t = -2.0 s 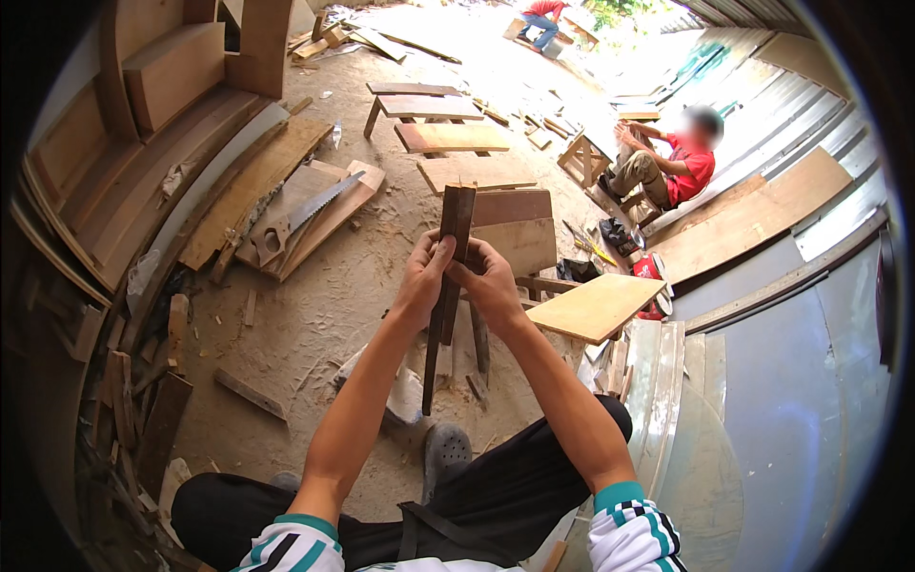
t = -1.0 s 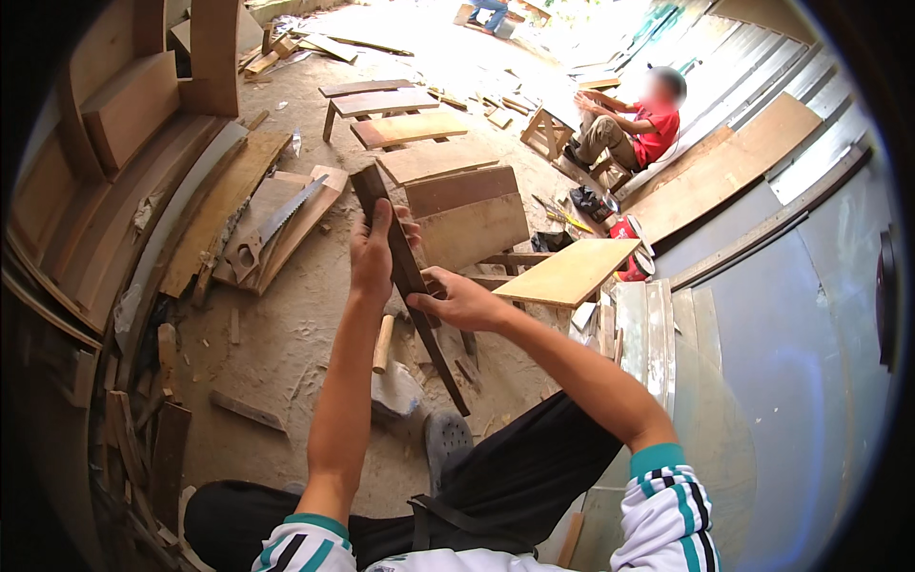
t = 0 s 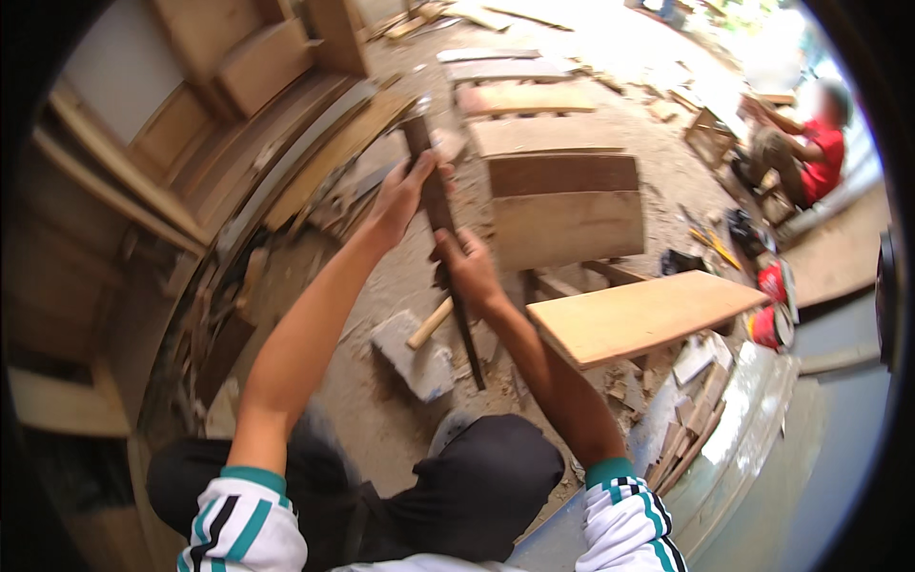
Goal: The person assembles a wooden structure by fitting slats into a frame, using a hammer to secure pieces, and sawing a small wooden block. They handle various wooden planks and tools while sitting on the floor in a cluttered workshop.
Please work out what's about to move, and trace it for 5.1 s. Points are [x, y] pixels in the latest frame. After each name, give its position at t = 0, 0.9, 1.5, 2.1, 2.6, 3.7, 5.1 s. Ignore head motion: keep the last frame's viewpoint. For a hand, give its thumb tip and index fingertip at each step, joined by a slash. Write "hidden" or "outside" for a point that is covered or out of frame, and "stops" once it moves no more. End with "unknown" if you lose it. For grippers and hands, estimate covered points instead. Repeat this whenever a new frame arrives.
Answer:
long dark wooden slat: [446, 243] [404, 300] [393, 288] [473, 264] [480, 234] [438, 300] [407, 278]
left hand: [425, 152]/[432, 163] [309, 347]/[286, 345] [259, 294]/[230, 281] [459, 177]/[475, 197] [494, 161]/[509, 185] [476, 215]/[482, 239] [455, 224]/[449, 236]
right hand: [436, 232]/[437, 247] [394, 296]/[405, 309] [376, 280]/[387, 294] [463, 263]/[472, 274] [480, 256]/[485, 268] [432, 289]/[459, 298] [466, 233]/[485, 236]

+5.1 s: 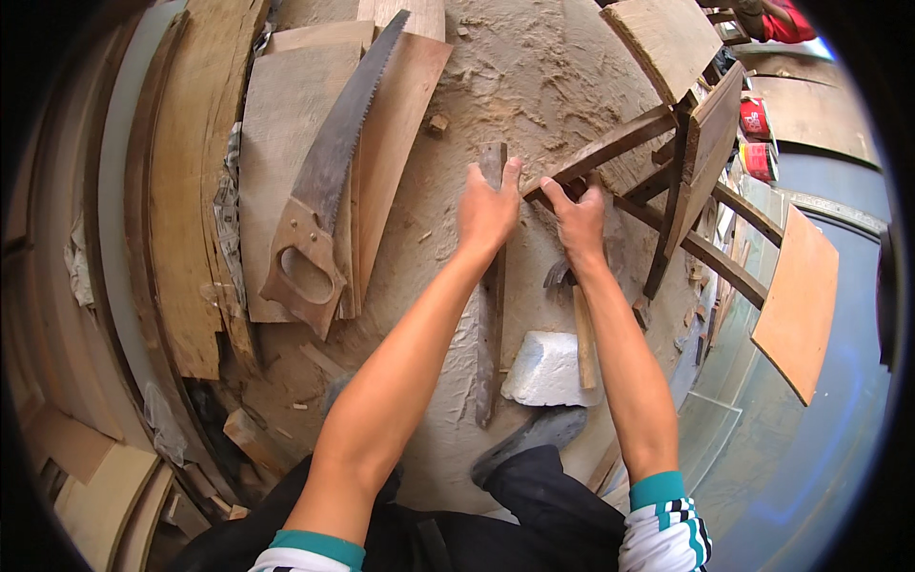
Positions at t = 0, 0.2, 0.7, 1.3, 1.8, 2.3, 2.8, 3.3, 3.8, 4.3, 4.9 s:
long dark wooden slat: [490, 286] [490, 283] [489, 289] [499, 314] stops
slatted wooden frame: [686, 129] [686, 129] [686, 129] [686, 129] [686, 129] [686, 129] [686, 129] [693, 112] [687, 97] [652, 80] [662, 107]
short wooden leg piece: [600, 149] [611, 145] [606, 127] [613, 120] [610, 122] [614, 124] [572, 147] [616, 280] [642, 274] [634, 324] [651, 279]
left hand: [514, 162]/[484, 172] [504, 178]/[464, 164] [495, 187]/[455, 148] [632, 108]/[628, 83] [639, 94]/[645, 74] [652, 93]/[651, 84] [596, 110]/[586, 88] [617, 37]/[592, 55] outside/[530, 7] outside/[478, 10] outside/[613, 10]
right hand: [549, 177]/[565, 165] [555, 174]/[567, 163] [566, 145]/[566, 128] [566, 131]/[550, 126] [553, 152]/[545, 141] [550, 156]/[549, 141] [560, 152]/[555, 151] [630, 316]/[634, 293] [640, 286]/[650, 281] [634, 295]/[630, 309] [657, 255]/[661, 252]

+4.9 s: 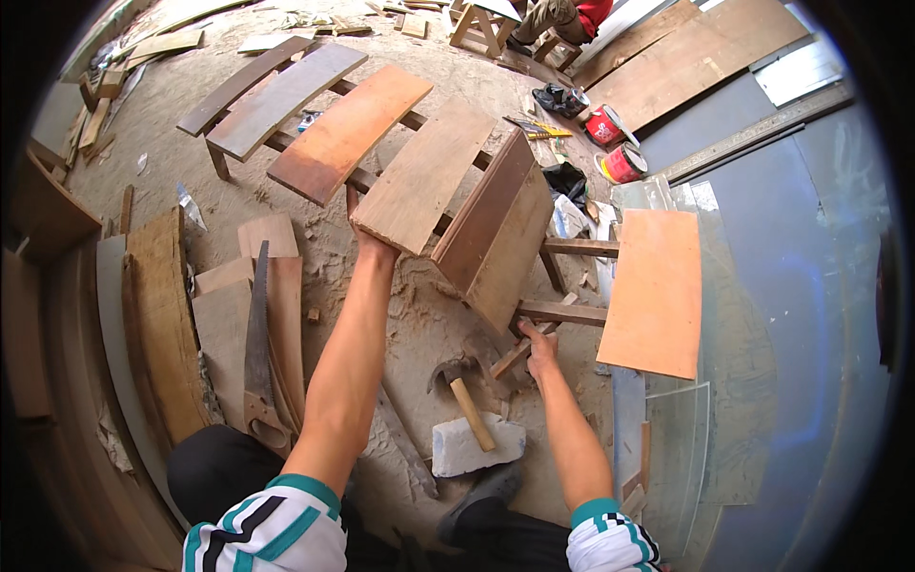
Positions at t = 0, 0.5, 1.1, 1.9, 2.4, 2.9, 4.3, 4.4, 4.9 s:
slatted wooden frame: [465, 214] [463, 206] [465, 204] [500, 192] [527, 206] [521, 198] [502, 178] stops
short wooden leg piece: [526, 343] [516, 348] [515, 345] [565, 356] [611, 371] [630, 348] [482, 356] [462, 361] [454, 369]
left hand: [345, 183]/[393, 165] [381, 202]/[413, 192] [461, 209]/[479, 195] [482, 162]/[506, 172] [492, 171]/[507, 197] [520, 165]/[520, 178] [399, 291]/[371, 277] [384, 327]/[350, 306] [368, 334]/[344, 320]
right hand: [521, 324]/[529, 317] [505, 320]/[520, 319] [505, 319]/[516, 324] [553, 315]/[555, 323] [586, 328]/[586, 344] [598, 308]/[603, 325] [470, 377]/[491, 360] [454, 387]/[477, 366] [455, 387]/[467, 366]

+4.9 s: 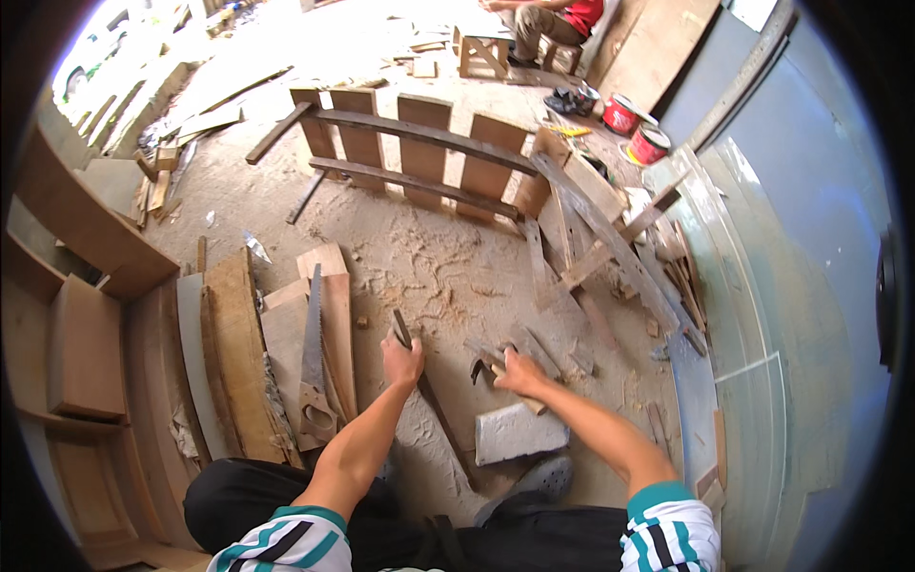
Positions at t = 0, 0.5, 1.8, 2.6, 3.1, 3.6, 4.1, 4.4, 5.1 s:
long dark wooden slat: [432, 400] [490, 417] [545, 393] [301, 267] [244, 237] [251, 261] [231, 294] [214, 342] [243, 195]
short wooden leg piece: [497, 365] [589, 380] [633, 413] [402, 276] [397, 245] [373, 262] [336, 290] [297, 334] [274, 331]
claw hammer with wooden handle: [512, 383] [594, 407] [623, 441] [430, 296] [418, 298] stops
left hand: [413, 338]/[393, 329] [551, 391]/[531, 388] [591, 353]/[579, 362] [383, 203]/[382, 228] [275, 179]/[286, 195] [234, 216]/[250, 236] [221, 240]/[232, 269] [204, 281]/[217, 313] [274, 173]/[264, 208]
right hand: [499, 382]/[511, 361] [581, 406]/[602, 389] [617, 436]/[640, 420] [425, 292]/[427, 271] [401, 261]/[413, 248] [355, 265]/[365, 258] [319, 289]/[337, 286] [276, 328]/[291, 328] [289, 145]/[281, 170]

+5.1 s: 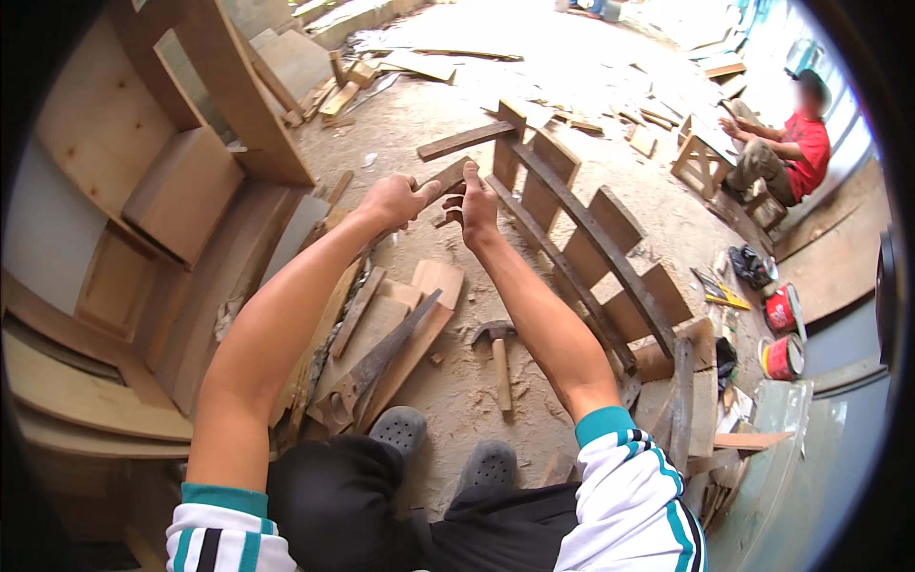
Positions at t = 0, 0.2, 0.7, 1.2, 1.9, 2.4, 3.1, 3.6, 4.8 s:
long dark wooden slat: [379, 229] [405, 238] [410, 213] [381, 182] [375, 226] [396, 216] [413, 195] [422, 192] [415, 186]
left hand: [441, 186]/[414, 209] [471, 198]/[445, 221] [437, 197]/[422, 214] [420, 176]/[385, 187] [415, 218]/[385, 226] [439, 207]/[409, 217] [449, 181]/[420, 194] [450, 184]/[421, 200] [419, 173]/[413, 191]
right hand: [472, 163]/[452, 180] [506, 176]/[502, 180] [536, 153]/[531, 156] [511, 147]/[516, 161] [491, 205]/[495, 204] [510, 169]/[510, 168] [507, 150]/[509, 163] [504, 153]/[500, 162] [501, 150]/[495, 157]

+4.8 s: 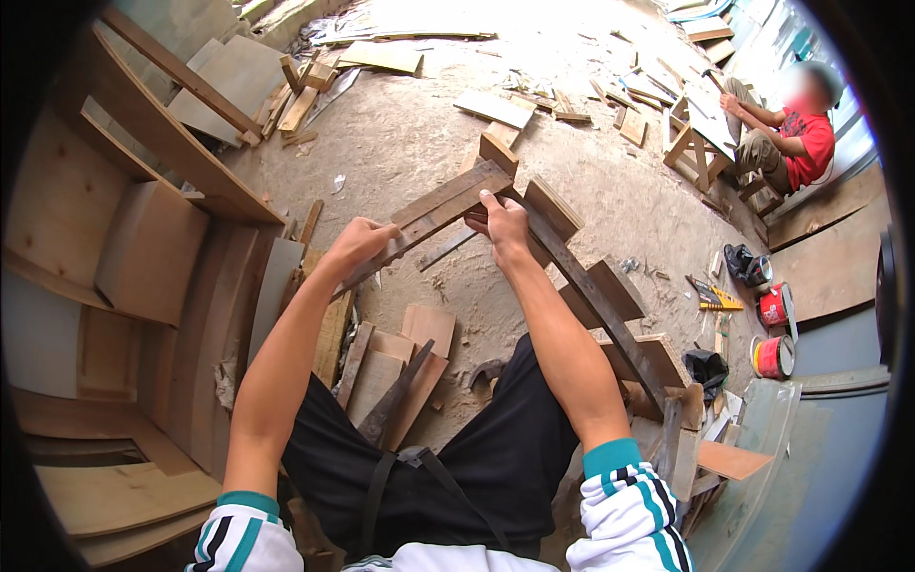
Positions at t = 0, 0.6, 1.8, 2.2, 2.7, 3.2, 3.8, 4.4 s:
hand saw: [393, 396] [393, 396] [393, 396] [393, 396] [392, 386] [404, 380] [456, 342] [465, 336]
right hand: [486, 191]/[479, 196] [484, 190]/[479, 195] [454, 332]/[458, 326] [476, 342]/[488, 345] [389, 427]/[371, 410] [385, 415]/[404, 402] [476, 345]/[481, 332] [460, 385]/[478, 396]

